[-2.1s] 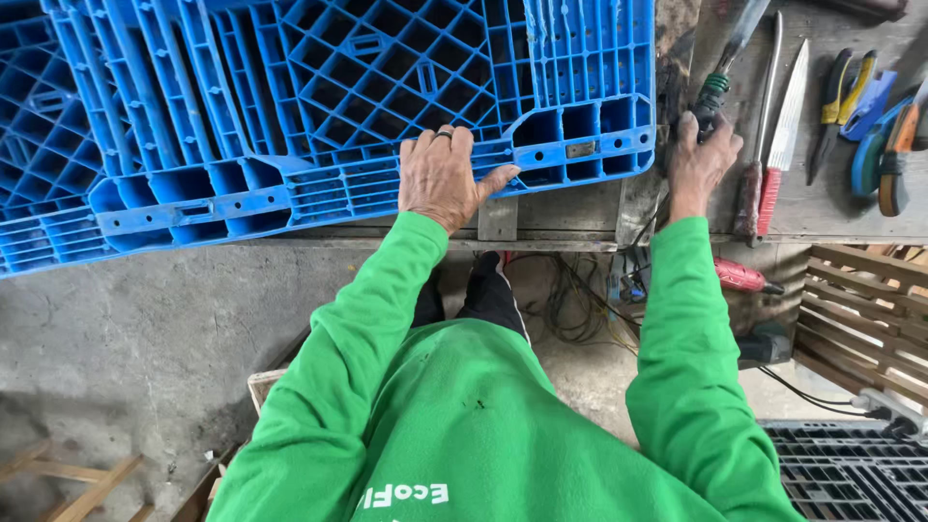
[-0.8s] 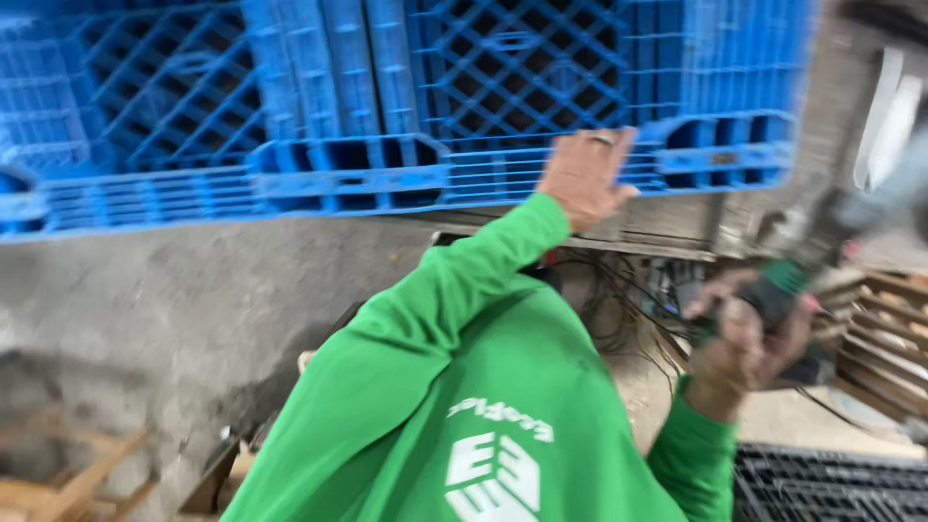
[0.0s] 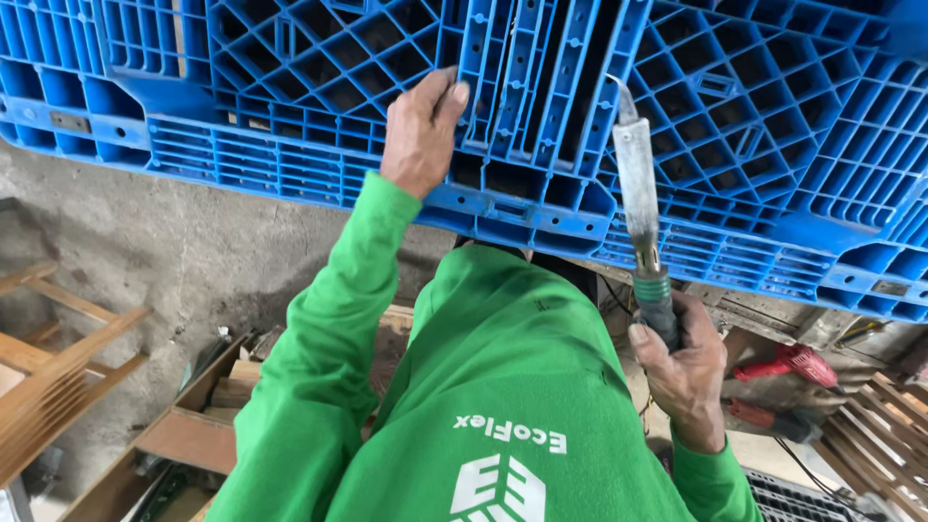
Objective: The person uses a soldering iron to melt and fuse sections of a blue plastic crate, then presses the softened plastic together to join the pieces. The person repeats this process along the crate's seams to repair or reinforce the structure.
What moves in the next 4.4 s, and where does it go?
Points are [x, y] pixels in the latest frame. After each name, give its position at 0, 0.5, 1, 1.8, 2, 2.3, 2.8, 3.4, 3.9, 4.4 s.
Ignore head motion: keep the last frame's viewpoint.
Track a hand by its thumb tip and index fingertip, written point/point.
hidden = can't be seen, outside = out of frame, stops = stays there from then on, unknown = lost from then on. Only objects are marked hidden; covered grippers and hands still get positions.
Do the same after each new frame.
soldering iron with green and black handle: [645, 244] [639, 185] [632, 152] [614, 136] [607, 124] [602, 120] [609, 128] [619, 135] stops
right hand: [635, 324]/[659, 294] [636, 275]/[647, 247] [629, 238]/[635, 213] [605, 208]/[615, 178] [598, 195]/[604, 167] [592, 194]/[594, 166] [605, 203]/[603, 167] [620, 208]/[614, 170] [616, 207]/[611, 169] [623, 210]/[612, 174]

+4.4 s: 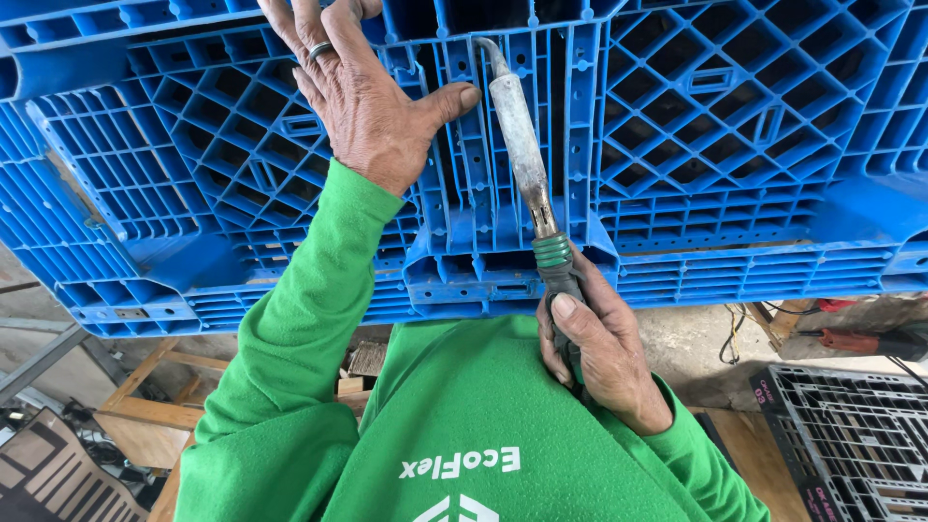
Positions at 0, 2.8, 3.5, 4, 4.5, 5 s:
soldering iron with green and black handle: [539, 209] [601, 140] [680, 156] [712, 175] [715, 164] [729, 169]
right hand: [563, 301]/[555, 239] [642, 251]/[654, 134] [751, 248]/[730, 135] [805, 267]/[778, 172] [804, 248]/[776, 176] [811, 255]/[789, 176]

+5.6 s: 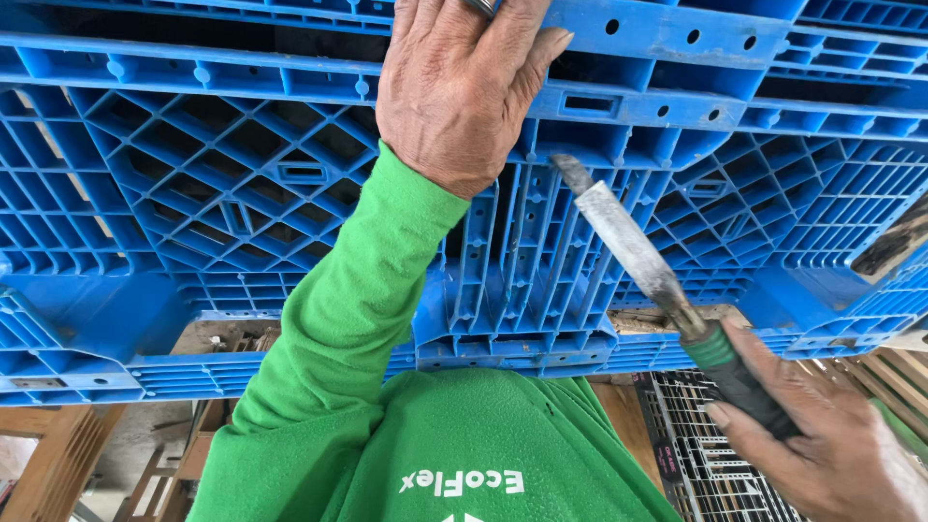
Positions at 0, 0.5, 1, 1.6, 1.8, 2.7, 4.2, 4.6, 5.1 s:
soldering iron with green and black handle: [679, 309] [644, 316] [641, 316] [632, 318] [632, 320] [650, 315] [654, 308] stops
right hand: [715, 414]/[737, 321] [673, 429]/[696, 335] [663, 425]/[690, 331] [644, 422]/[675, 333] [647, 425]/[673, 333] [664, 418]/[697, 331] [682, 420]/[707, 320] [682, 422]/[710, 320] [688, 422]/[717, 325]

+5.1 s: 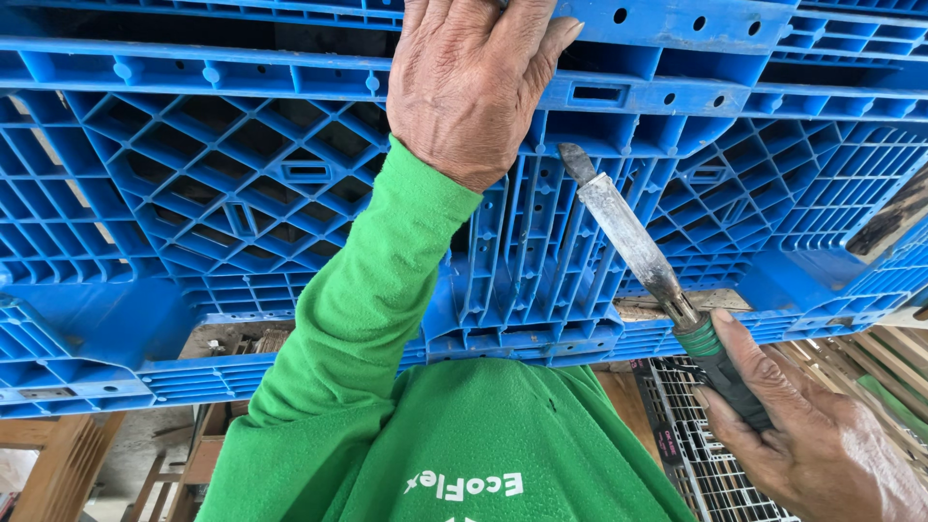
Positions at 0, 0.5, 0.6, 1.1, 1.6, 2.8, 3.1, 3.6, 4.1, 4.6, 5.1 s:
soldering iron with green and black handle: [674, 302] [689, 302] [689, 299] [671, 299] [635, 323] [595, 332] [607, 328] [610, 325] [617, 325] [621, 334] [610, 329]
left hand: [573, 37]/outside [574, 32]/outside [574, 34]/outside [567, 37]/outside [464, 100]/[452, 73] [514, 217]/[529, 216] stops
right hand: [707, 413]/[733, 316] [718, 410]/[751, 321] [717, 409]/[749, 320] [703, 404]/[728, 310] [653, 428]/[678, 350] [643, 422]/[575, 365] [652, 404]/[585, 355] [654, 393]/[585, 351] [661, 397]/[591, 350] [619, 423]/[622, 352] [595, 418]/[642, 354]

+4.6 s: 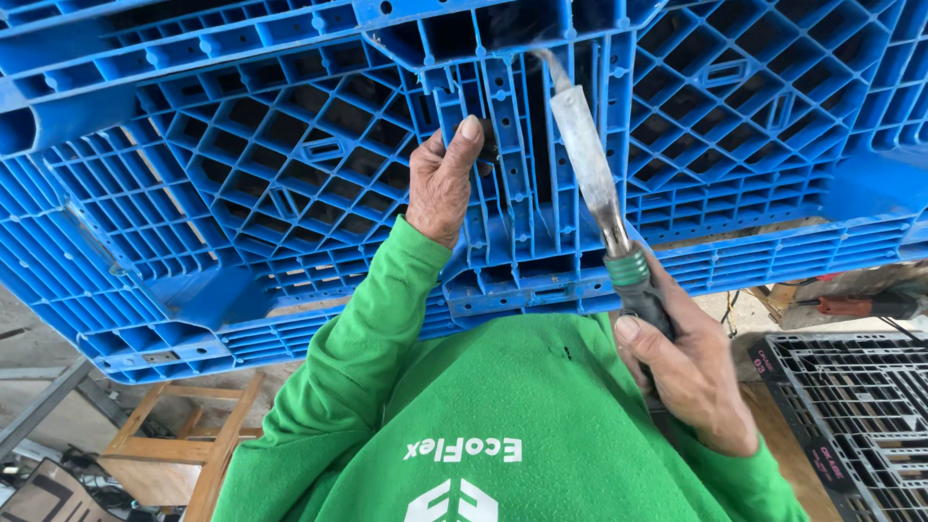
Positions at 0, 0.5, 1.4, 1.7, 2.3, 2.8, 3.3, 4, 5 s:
soldering iron with green and black handle: [612, 229] [578, 210] [588, 216] [626, 224] [615, 217] [729, 226] outside outside hidden
left hand: [474, 127]/[494, 140] [469, 127]/[491, 137] [472, 130]/[489, 138] [468, 126]/[482, 133] [475, 122]/[489, 124] [459, 115]/[467, 124] [598, 237]/[584, 214] [796, 335]/[834, 292] [406, 143]/[418, 139]
right hand: [621, 321]/[625, 254] [583, 311]/[618, 229] [598, 318]/[628, 243] [621, 334]/[624, 268] [608, 329]/[621, 251] [693, 307]/[739, 253] outside outside [400, 197]/[400, 151]

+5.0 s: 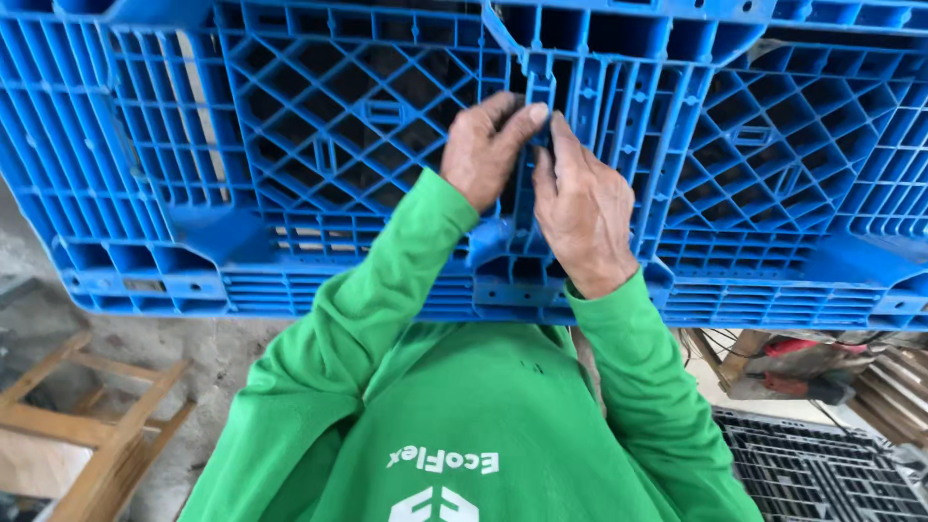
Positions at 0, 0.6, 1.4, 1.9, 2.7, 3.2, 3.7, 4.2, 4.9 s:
left hand: [544, 106]/[542, 112] [528, 87]/[530, 123] [552, 72]/[547, 104] [546, 70]/[549, 113] [545, 41]/[562, 66] [529, 21]/[535, 62] [521, 14]/[520, 58] [522, 18]/[514, 54] [528, 5]/[533, 49]
right hand: [537, 145]/[552, 104] [513, 148]/[540, 100] [525, 149]/[548, 107] [521, 138]/[543, 120] [533, 122]/[546, 75] [554, 54]/[534, 77] [550, 38]/[521, 67] [544, 42]/[517, 76] [491, 71]/[507, 69]

